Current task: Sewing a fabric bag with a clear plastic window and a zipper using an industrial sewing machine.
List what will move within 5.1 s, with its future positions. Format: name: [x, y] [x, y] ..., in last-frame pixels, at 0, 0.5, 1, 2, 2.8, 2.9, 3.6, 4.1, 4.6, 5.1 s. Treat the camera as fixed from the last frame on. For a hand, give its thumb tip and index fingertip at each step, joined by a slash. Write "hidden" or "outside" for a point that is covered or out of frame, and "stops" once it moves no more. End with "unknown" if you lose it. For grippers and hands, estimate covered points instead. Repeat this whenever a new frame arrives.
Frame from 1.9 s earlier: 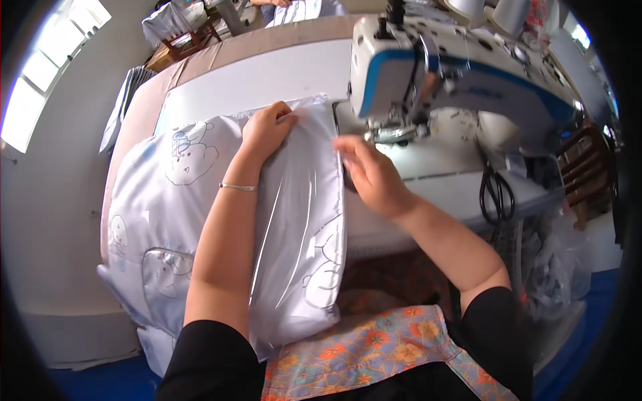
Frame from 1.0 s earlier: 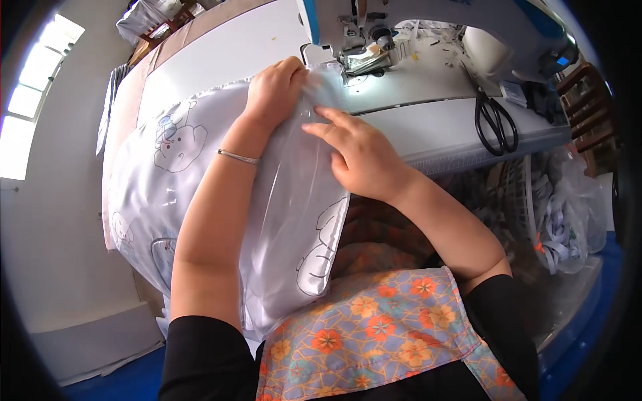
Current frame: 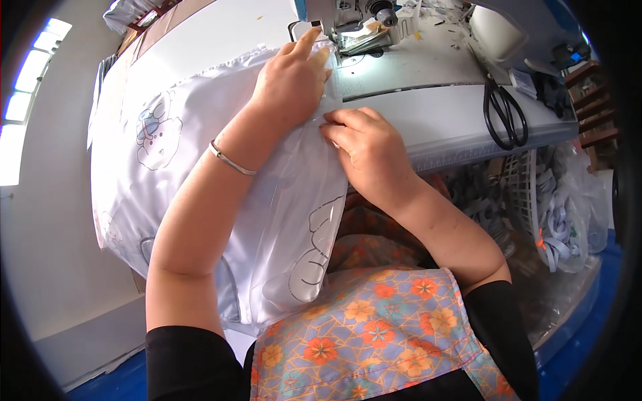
white printed fabric bag with clear plastic panel: [226, 180] [229, 191] [257, 200] [271, 196] [264, 170] [260, 168] [252, 156] [252, 152] [231, 144] [231, 156]
left hand: [323, 70]/[323, 52] [324, 76]/[326, 53] [355, 90]/[354, 63] [350, 89]/[349, 65] [361, 112]/[352, 75] [364, 108]/[348, 69] [360, 137]/[362, 95] [358, 129]/[365, 89] [329, 110]/[338, 80] [235, 122]/[218, 88]
right hand: [342, 142]/[328, 131] [351, 167]/[334, 153] [394, 177]/[375, 166] [407, 190]/[395, 177] [386, 215]/[374, 206] [389, 202]/[372, 195] [407, 198]/[386, 189] [411, 177]/[390, 170] [393, 129]/[371, 123] [382, 224]/[353, 202]

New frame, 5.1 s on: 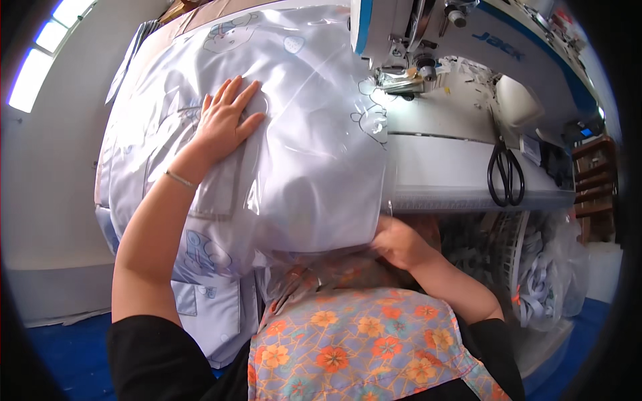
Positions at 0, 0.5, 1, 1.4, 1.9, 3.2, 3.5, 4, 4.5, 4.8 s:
white printed fabric bag with clear plastic panel: [251, 145] [259, 163] [268, 172] [270, 167] [299, 137] [351, 148] [350, 153] [343, 151] [353, 145] [286, 143]
pale lavender webbing strap: hidden hidden hidden hidden hidden [541, 215] [549, 215] [549, 216] [558, 208] [580, 162]
left hand: [261, 117]/[254, 83] [226, 93]/[220, 70] [364, 199]/[373, 176] [356, 186]/[366, 177] [376, 168]/[398, 140] [379, 151]/[386, 146] [381, 153]/[387, 148] [376, 153]/[383, 148] [379, 149]/[385, 145] [313, 120]/[322, 115]
right hand: [366, 237]/[345, 212] [359, 282]/[341, 276] [349, 270]/[336, 259] [353, 266]/[339, 254] [387, 222]/[367, 211] [538, 219]/[539, 223] [545, 221]/[548, 226] [546, 212]/[546, 217] [550, 212]/[551, 215] [556, 172]/[550, 172]

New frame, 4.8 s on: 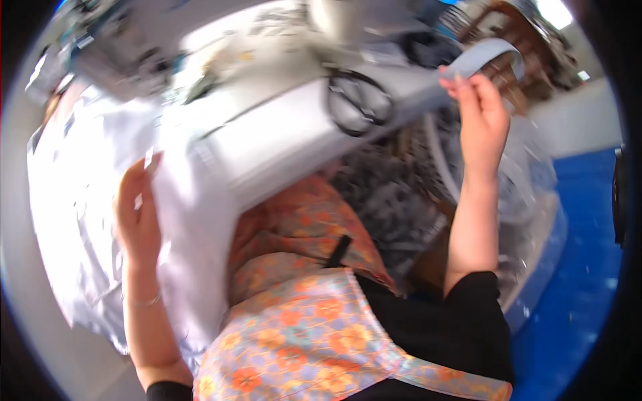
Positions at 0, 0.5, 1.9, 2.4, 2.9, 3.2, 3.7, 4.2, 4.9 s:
white printed fabric bag with clear plastic panel: [125, 221] [113, 223] [126, 218] [119, 216] [110, 218] [107, 207] [120, 229] [124, 244] [111, 250]
pale lavender webbing strap: [490, 48] [173, 135] hidden hidden hidden hidden hidden hidden hidden
left hand: [138, 185]/[144, 175] [156, 182]/[158, 180] [203, 146]/[195, 115] [125, 203]/[112, 190] [97, 170]/[87, 154] [98, 157]/[89, 139] [185, 235]/[168, 172] [218, 241]/[200, 231] [178, 238]/[184, 230]
right hand: [458, 77]/[450, 81] [182, 237]/[171, 228] [244, 208]/[228, 198] [210, 167]/[199, 164] [161, 261]/[153, 256] [160, 301]/[151, 276] [219, 334]/[217, 312] [242, 322]/[238, 308] [233, 312]/[225, 294]

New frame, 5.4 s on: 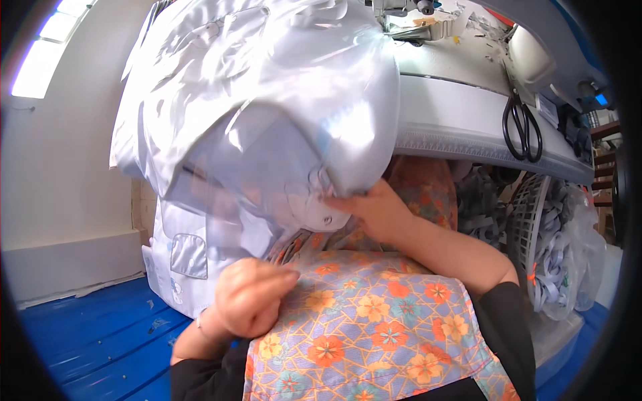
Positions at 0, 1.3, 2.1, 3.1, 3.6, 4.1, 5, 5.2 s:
white printed fabric bag with clear plastic panel: [256, 110] [239, 105] [290, 79] [297, 68] [292, 48] [299, 69] [298, 63] [290, 65]
left hand: [269, 289]/[287, 278] [165, 175]/[174, 175] [391, 101]/[347, 73] [381, 113]/[373, 109] [382, 82]/[375, 82] [392, 104]/[389, 67] [381, 89]/[390, 53] [375, 73]/[388, 45]
right hand: [323, 217]/[313, 190] [256, 160]/[240, 149] [354, 159]/[353, 171] [365, 157]/[352, 153] [377, 138]/[364, 137] [351, 171]/[339, 172] [338, 166]/[323, 164] [341, 144]/[329, 147]

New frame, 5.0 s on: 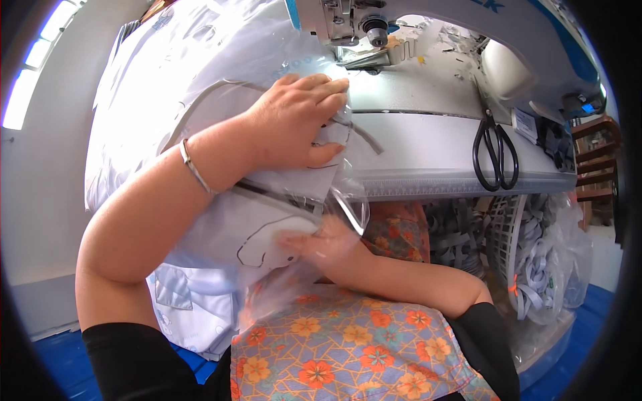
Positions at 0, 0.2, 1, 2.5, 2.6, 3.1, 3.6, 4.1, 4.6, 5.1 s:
white printed fabric bag with clear plastic panel: [226, 130] [218, 133] [224, 131] [233, 145] [230, 149] [226, 164] [215, 162] [212, 175] [222, 209] [223, 202]
left hand: [333, 143]/[343, 94] [325, 123]/[340, 82] [314, 119]/[345, 87] [320, 121]/[341, 79] [322, 124]/[341, 80] [324, 122]/[347, 85] [321, 112]/[344, 80] [295, 131]/[312, 99] [210, 239]/[217, 226] [290, 279]/[287, 247]
right hand: [284, 251]/[269, 246] [286, 225]/[275, 225] [288, 233]/[273, 228] [335, 194]/[318, 186] [350, 201]/[335, 193] [366, 76]/[365, 65] [366, 79]/[354, 71] [383, 144]/[376, 125] [377, 209]/[366, 187] [310, 238]/[300, 226]

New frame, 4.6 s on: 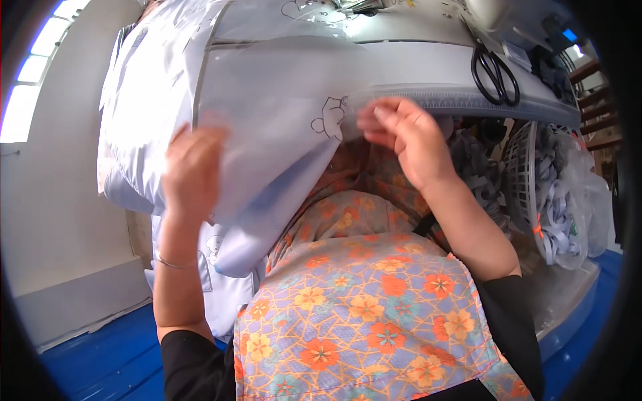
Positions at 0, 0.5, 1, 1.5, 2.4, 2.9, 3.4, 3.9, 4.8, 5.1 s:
white printed fabric bag with clear plastic panel: [226, 110] [230, 113] [267, 153] [258, 115] [250, 83] [259, 77] [252, 67] [256, 68] [370, 70] [370, 70]
pale lavender webbing strap: hidden hidden hidden hidden hidden hidden hidden hidden [545, 238] [540, 205]
left hand: [213, 147]/[219, 131] [292, 192]/[286, 141] [223, 123]/[229, 113] [326, 39]/[331, 25] [299, 46]/[334, 29] [333, 52]/[335, 23] [321, 41]/[334, 16] [322, 38]/[330, 22] [313, 14]/[325, 10] [351, 15]/[370, 14]
right hand: [377, 112]/[366, 98] [315, 157]/[305, 151] [414, 102]/[419, 95] [370, 94]/[363, 83] [376, 95]/[358, 80] [382, 82]/[365, 72] [371, 70]/[359, 63] [364, 56]/[356, 60] [561, 231]/[562, 233] [547, 196]/[549, 198]

